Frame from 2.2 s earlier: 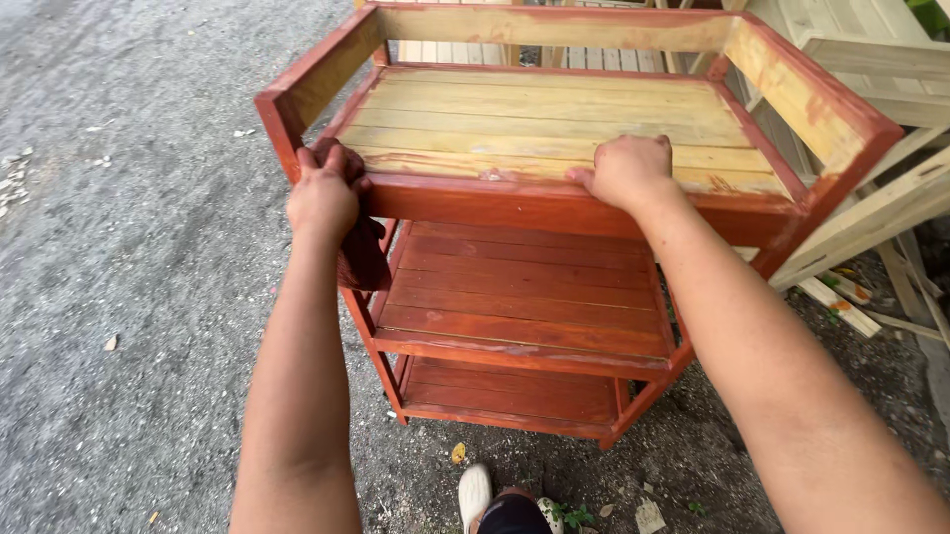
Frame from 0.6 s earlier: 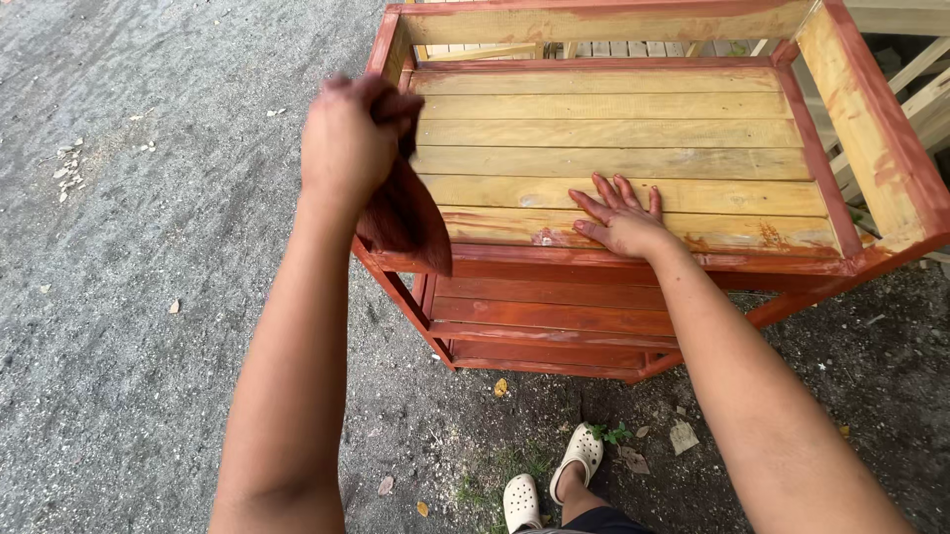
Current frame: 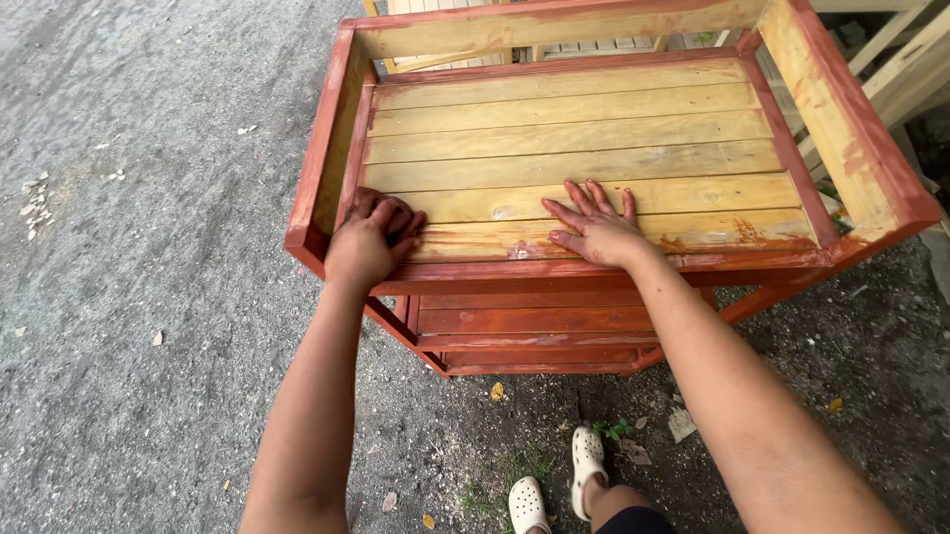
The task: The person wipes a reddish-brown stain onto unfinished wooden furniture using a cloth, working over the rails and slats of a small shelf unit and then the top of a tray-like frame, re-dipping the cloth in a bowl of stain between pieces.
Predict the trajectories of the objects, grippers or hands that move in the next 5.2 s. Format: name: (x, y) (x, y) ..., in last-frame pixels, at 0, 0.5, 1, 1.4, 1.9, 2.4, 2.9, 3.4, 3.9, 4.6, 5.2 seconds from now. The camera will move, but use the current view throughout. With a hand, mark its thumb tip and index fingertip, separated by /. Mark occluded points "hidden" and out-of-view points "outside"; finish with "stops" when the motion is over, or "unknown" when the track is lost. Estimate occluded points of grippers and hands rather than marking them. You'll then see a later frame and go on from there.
red-stained cloth: (389, 218) (470, 233) (733, 237) (781, 274) (844, 262) (800, 214) (815, 155) (757, 67) (760, 119) (732, 120) (684, 91)
left hand: (417, 239)/(397, 210) (503, 246)/(479, 227) (785, 260)/(771, 242) (797, 236)/(777, 232) (834, 223)/(814, 219) (793, 168)/(786, 160) (844, 152)/(810, 140) (774, 10)/(750, 19) (789, 75)/(771, 58) (751, 57)/(738, 61) (714, 47)/(712, 38)
right hand: (552, 239)/(546, 200) (615, 216)/(600, 203) outside/(933, 158) outside/(933, 161) outside (948, 140)/(926, 138) (945, 86)/(918, 89) (873, 126)/(861, 119) (689, 242)/(755, 180) (674, 268)/(742, 198) (674, 214)/(731, 169)

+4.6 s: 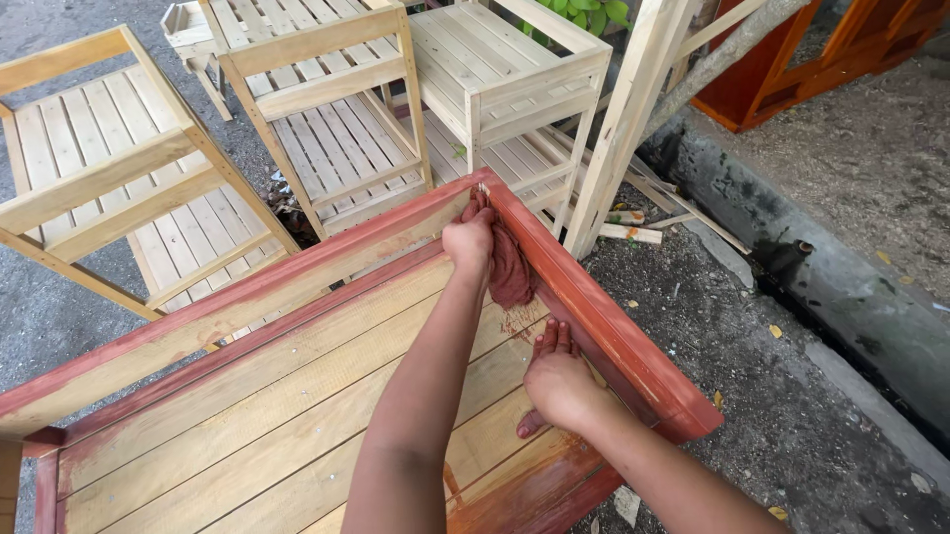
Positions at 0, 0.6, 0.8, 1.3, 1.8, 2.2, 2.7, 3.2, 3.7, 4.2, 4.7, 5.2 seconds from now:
red-stained cloth: (503, 261) (448, 257) (471, 268) (502, 253) (452, 152) (477, 225) (480, 219) (482, 245) (482, 210) (393, 236) (154, 378) (251, 313)
left hand: (489, 208)/(481, 211) (452, 216)/(448, 205) (479, 228)/(472, 219) (481, 201)/(465, 202) (424, 105)/(413, 108) (475, 197)/(465, 167) (490, 221)/(482, 192) (486, 233)/(471, 207) (495, 214)/(479, 188) (396, 253)/(383, 226) (121, 373)/(75, 355) (252, 289)/(235, 285)
right hand: (526, 441)/(547, 335) (498, 391)/(524, 318) (469, 343)/(502, 290) (473, 347)/(506, 297) (472, 346)/(504, 293) (472, 345)/(506, 293) (477, 344)/(508, 293) (476, 342)/(506, 291) (479, 341)/(508, 291) (488, 331)/(512, 284) (481, 324)/(505, 278) (479, 325)/(504, 281)

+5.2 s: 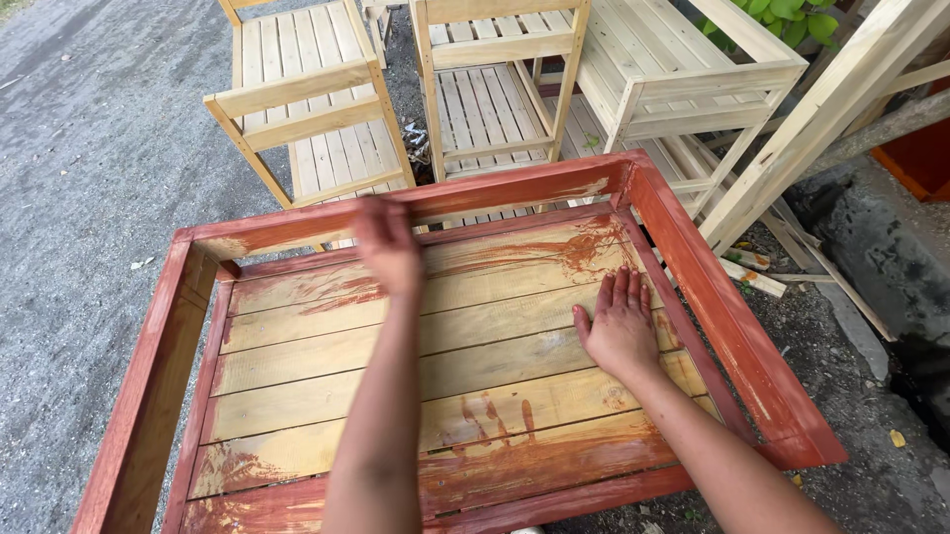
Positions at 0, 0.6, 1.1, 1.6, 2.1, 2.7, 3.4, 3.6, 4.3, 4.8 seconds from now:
red-stained cloth: (389, 230) (550, 211) (448, 223) (556, 208) (449, 222) (553, 211) (415, 228) (366, 232) (310, 237) (313, 287)
left hand: (396, 210)/(384, 203) (583, 241)/(602, 219) (456, 260)/(478, 234) (574, 234)/(598, 214) (447, 249)/(477, 221) (595, 228)/(613, 219) (418, 247)/(432, 238) (372, 252)/(390, 242) (318, 266)/(311, 237) (256, 265)/(235, 274)
right hand: (578, 308)/(614, 274) (575, 316)/(613, 278) (571, 316)/(609, 279) (575, 317)/(612, 280) (572, 313)/(612, 277) (571, 317)/(610, 279) (594, 305)/(629, 267) (600, 302)/(634, 264) (586, 298)/(622, 262) (361, 325)/(366, 290)

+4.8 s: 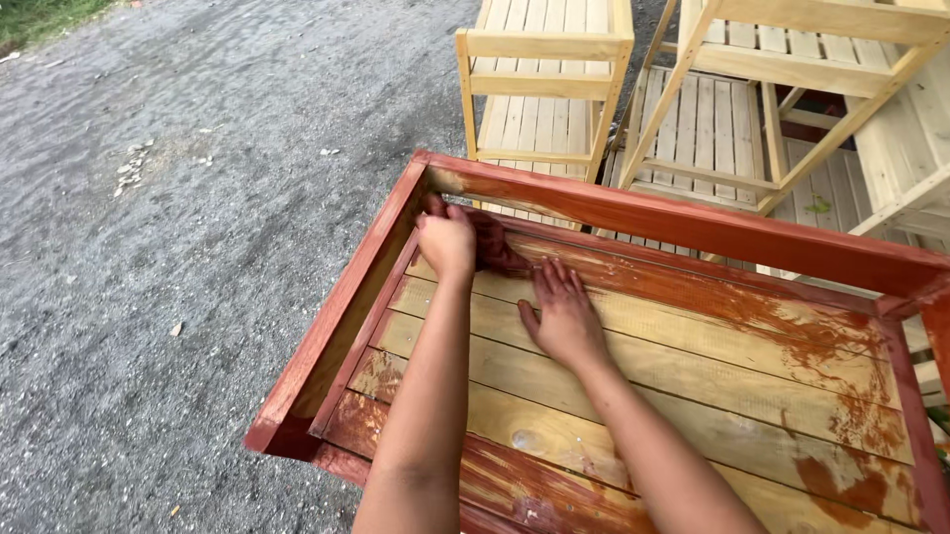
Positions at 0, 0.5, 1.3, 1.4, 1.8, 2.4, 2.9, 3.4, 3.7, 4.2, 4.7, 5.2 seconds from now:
red-stained cloth: (490, 243) (487, 229) (461, 191) (467, 210) (480, 226) (470, 194) (502, 267) (475, 249) (450, 238) (443, 235) (480, 240) (443, 234)
left hand: (453, 202)/(432, 203) (449, 181)/(449, 196) (432, 146)/(426, 149) (436, 165)/(430, 166) (448, 178)/(454, 189) (433, 141)/(433, 137) (519, 251)/(512, 230) (477, 302)/(456, 275) stops
right hand: (523, 301)/(539, 269) (533, 303)/(542, 277) (534, 301)/(542, 274) (533, 301)/(542, 275) (533, 300)/(541, 274) (534, 301)/(541, 275) (538, 239)/(520, 228) (461, 206)/(464, 192) (435, 185)/(438, 182) (438, 172)/(442, 172) (472, 190)/(476, 186) (428, 179)/(436, 170)

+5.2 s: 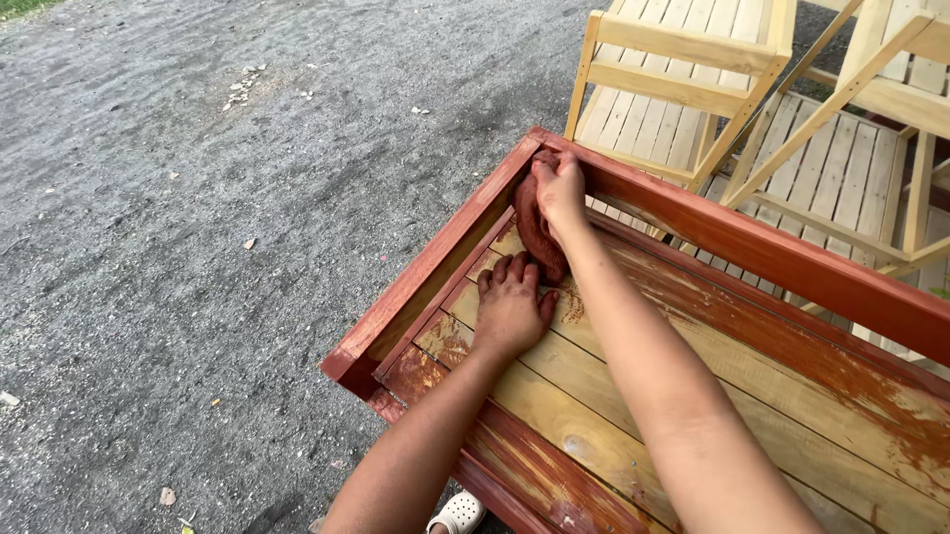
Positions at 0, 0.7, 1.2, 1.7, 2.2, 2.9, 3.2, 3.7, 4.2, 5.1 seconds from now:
red-stained cloth: (534, 217) (533, 226) (515, 219) (456, 295) (477, 311) (373, 338) (432, 279) (465, 228) (353, 341) (524, 172)
left hand: (554, 295)/(534, 265) (554, 295)/(535, 265) (551, 293)/(529, 264) (522, 351)/(510, 351) (498, 367)/(498, 320) (412, 373)/(427, 340) (475, 297)/(478, 269) (500, 258)/(511, 243) (392, 372)/(416, 350) (566, 193)/(579, 178)
right hand: (535, 158)/(545, 150) (523, 195)/(541, 179) (525, 156)/(532, 139) (460, 256)/(453, 241) (491, 261)/(467, 272) (506, 302)/(515, 256) (503, 309)/(519, 260) (510, 306)/(524, 257) (507, 302)/(523, 255) (524, 311)/(541, 264)

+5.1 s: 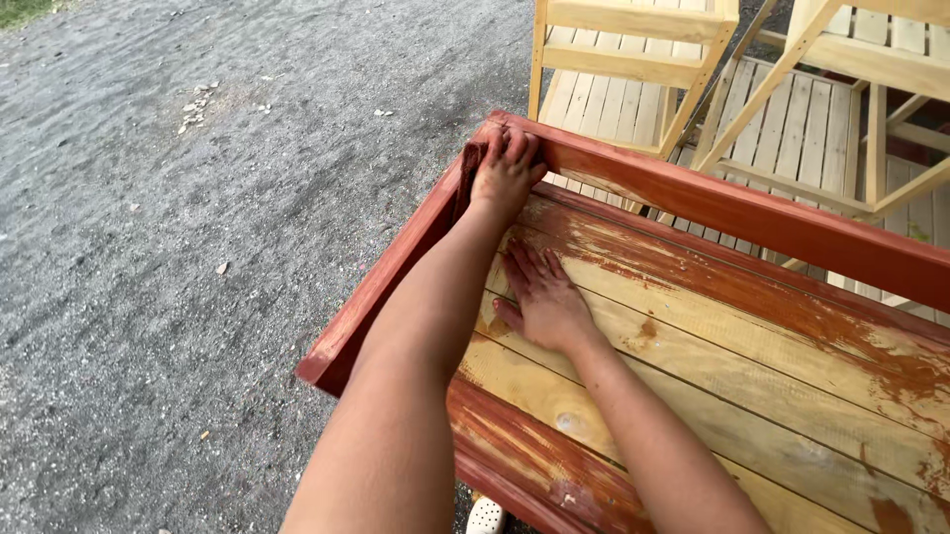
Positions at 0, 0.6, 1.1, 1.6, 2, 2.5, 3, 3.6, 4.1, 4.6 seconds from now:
red-stained cloth: (482, 163) (373, 314) (378, 302) (467, 192) (531, 213) (515, 158) (623, 209) (579, 170) outside (718, 229)
left hand: (527, 180)/(538, 163) (412, 348)/(426, 315) (410, 322)/(423, 284) (497, 192)/(508, 157) (523, 199)/(498, 182) (534, 188)/(514, 184) (611, 235)/(589, 224) (602, 179)/(585, 191) (940, 279)/outside (713, 195)/(736, 184)
right hand: (496, 304)/(509, 255) (483, 301)/(493, 251) (545, 287)/(559, 238) (593, 305)/(613, 252) (592, 302)/(610, 251) (591, 302)/(612, 252) (601, 303)/(619, 258) (674, 323)/(711, 291) (740, 365)/(807, 341) (763, 369)/(828, 350)

